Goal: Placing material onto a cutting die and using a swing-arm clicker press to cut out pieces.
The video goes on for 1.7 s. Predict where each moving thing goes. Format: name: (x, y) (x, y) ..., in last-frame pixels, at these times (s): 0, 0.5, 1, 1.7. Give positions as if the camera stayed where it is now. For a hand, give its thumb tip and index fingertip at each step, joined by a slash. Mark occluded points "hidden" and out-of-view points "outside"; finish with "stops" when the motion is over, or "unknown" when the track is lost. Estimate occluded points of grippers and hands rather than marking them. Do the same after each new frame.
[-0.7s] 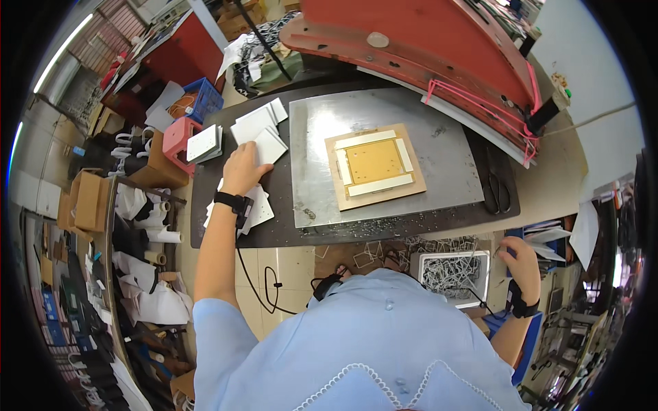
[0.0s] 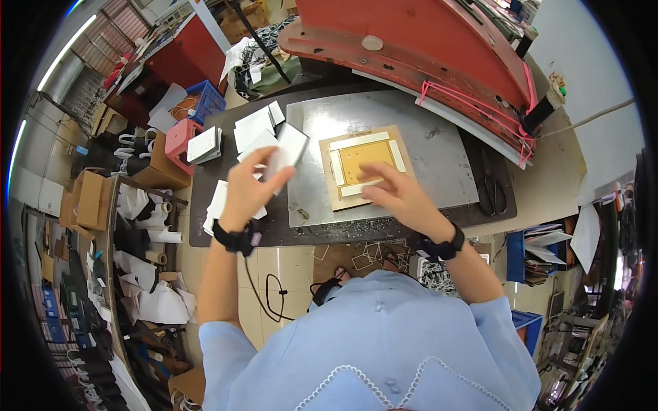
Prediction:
white square sheets: (287, 151) (335, 185) (347, 186) (414, 169)
white square sheets: hidden hidden (341, 186) (258, 154)
left hand: (291, 171)/(277, 152) (318, 193)/(320, 177) (353, 205)/(340, 174) (255, 167)/(245, 139)
right hand: (365, 191)/(362, 166) (345, 182)/(341, 167) (351, 178)/(349, 172) (443, 164)/(435, 168)

